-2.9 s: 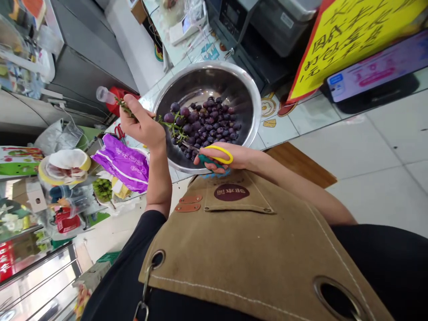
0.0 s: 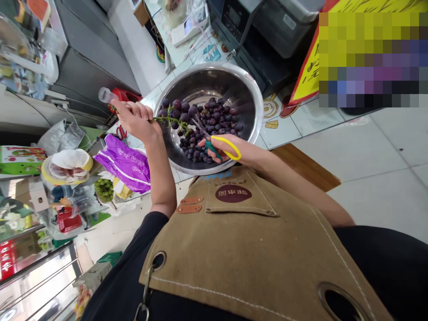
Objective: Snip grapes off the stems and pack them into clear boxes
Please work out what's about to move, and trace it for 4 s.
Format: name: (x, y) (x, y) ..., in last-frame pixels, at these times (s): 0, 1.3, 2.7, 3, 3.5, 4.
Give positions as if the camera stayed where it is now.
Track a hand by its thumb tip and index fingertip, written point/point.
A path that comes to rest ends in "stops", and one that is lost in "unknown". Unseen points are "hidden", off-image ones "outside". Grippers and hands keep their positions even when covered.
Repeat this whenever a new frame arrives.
purple grape bunch on green stem: (171, 117) (171, 121) (171, 126) (166, 128) (162, 136) (167, 138)
yellow and green handled scissors: (213, 143) (212, 148) (211, 141) (212, 147) (220, 155) (209, 154)
left hand: (100, 108)/(130, 112) (102, 111)/(133, 123) (100, 116)/(135, 129) (87, 122)/(123, 130) (73, 129)/(101, 127) (84, 125)/(122, 129)
right hand: (204, 139)/(199, 150) (201, 141)/(197, 157) (200, 141)/(201, 149) (203, 148)/(200, 154) (216, 165)/(210, 162) (199, 168)/(200, 158)

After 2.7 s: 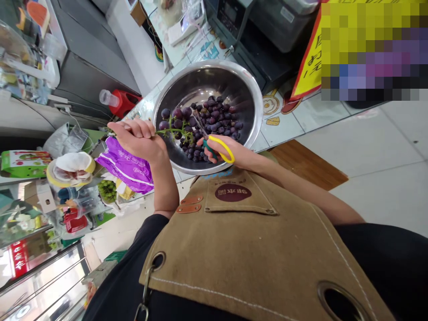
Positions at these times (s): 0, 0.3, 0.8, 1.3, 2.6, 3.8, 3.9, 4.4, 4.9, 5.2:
purple grape bunch on green stem: (169, 128) (164, 129) (161, 137) (165, 139) (177, 141) (172, 142) (173, 142) (185, 145) (178, 139) (175, 131)
yellow and green handled scissors: (210, 141) (210, 147) (219, 155) (207, 154) (220, 155) (223, 156) (224, 157) (217, 154) (228, 150) (227, 152)
left hand: (97, 121)/(133, 132) (85, 127)/(121, 133) (72, 134)/(101, 131) (82, 130)/(120, 132) (139, 114)/(156, 135) (105, 111)/(138, 129) (112, 111)/(141, 130) (149, 104)/(164, 128) (124, 106)/(145, 127) (108, 108)/(131, 127)
right hand: (198, 141)/(200, 149) (201, 148)/(199, 154) (214, 165)/(209, 162) (198, 168)/(199, 158) (212, 168)/(218, 163) (212, 169)/(216, 165) (205, 159)/(209, 170) (197, 149)/(204, 163) (225, 143)/(210, 159) (217, 150)/(209, 161)

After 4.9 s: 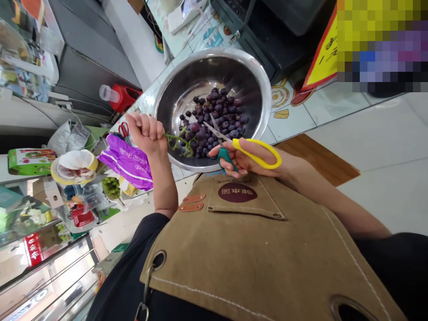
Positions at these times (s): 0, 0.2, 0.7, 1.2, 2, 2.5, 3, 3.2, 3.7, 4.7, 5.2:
purple grape bunch on green stem: (179, 136) (177, 127) (172, 124) (167, 117) (165, 121) (159, 113) (162, 117) (164, 120) (171, 127) (173, 131) hidden
yellow and green handled scissors: (233, 147) (231, 149) (218, 149) (209, 150) (206, 145) (212, 145) (211, 148) (213, 149) (218, 152) (219, 165) (214, 157)
left hand: (121, 102)/(145, 124) (105, 105)/(131, 125) (111, 94)/(129, 122) (86, 122)/(117, 114) (79, 121)/(117, 126) (115, 86)/(122, 98) (128, 70)/(116, 77) (141, 69)/(115, 71) (153, 79)/(151, 69) (165, 65)/(148, 80) unknown
right hand: (229, 140)/(213, 157) (221, 147)/(212, 159) (210, 145)/(205, 158) (196, 159)/(205, 157) (195, 155)/(197, 153) (202, 152)/(206, 155) (200, 154)/(205, 159) (202, 149)/(201, 158) (209, 152)/(210, 163) (205, 161)/(206, 178) (203, 166)/(214, 168)

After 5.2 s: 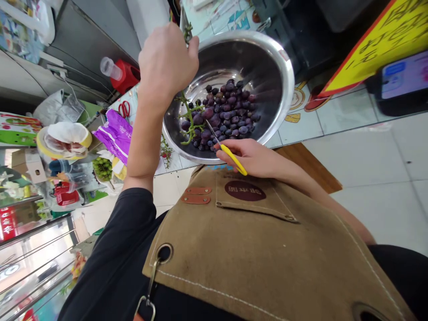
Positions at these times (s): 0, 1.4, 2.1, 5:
purple grape bunch on green stem: hidden (183, 101) (180, 102) (200, 105)
yellow and green handled scissors: (224, 148) (239, 141) (244, 145) (238, 129)
right hand: (212, 156)/(220, 161) (235, 137)/(218, 151) (233, 153)/(230, 157) (224, 141)/(249, 135)

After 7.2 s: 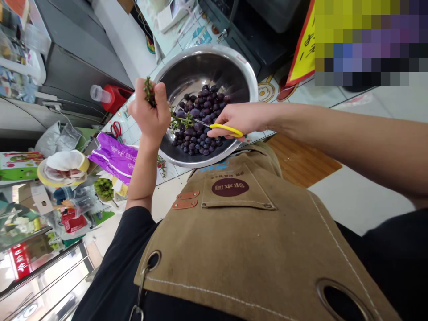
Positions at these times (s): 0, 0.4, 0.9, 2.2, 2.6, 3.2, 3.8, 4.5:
purple grape bunch on green stem: (177, 119) (173, 114) (172, 111) (166, 121) (164, 113) stops
yellow and green handled scissors: (215, 127) (219, 130) (214, 135) (229, 134) (220, 138) (209, 143) (211, 136) (213, 130)
left hand: (157, 79)/(156, 93) (129, 58)/(137, 84) (126, 41)/(137, 81) (134, 46)/(144, 85) (130, 43)/(143, 78) (127, 54)/(141, 84) (139, 52)/(147, 84) (137, 57)/(145, 89)
right hand: (199, 134)/(216, 134) (202, 124)/(210, 144) (196, 139)/(215, 148) (223, 142)/(218, 133) unknown

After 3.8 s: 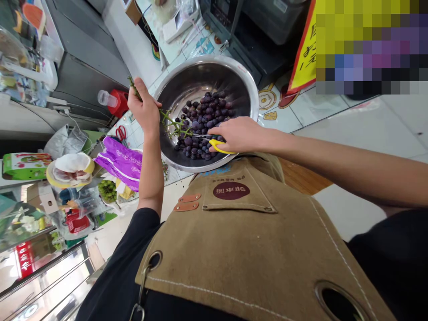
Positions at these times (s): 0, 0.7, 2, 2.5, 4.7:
yellow and green handled scissors: (213, 141) (215, 135) (217, 134) (218, 134) (222, 132)
left hand: (145, 64)/(152, 92) (143, 68)/(150, 96) (110, 75)/(133, 97) (109, 71)/(133, 94) (93, 89)/(127, 98)
right hand: (209, 149)/(209, 137) (215, 140)/(217, 134) (208, 145)/(212, 140) (210, 145)/(211, 137) (211, 141)/(213, 145)

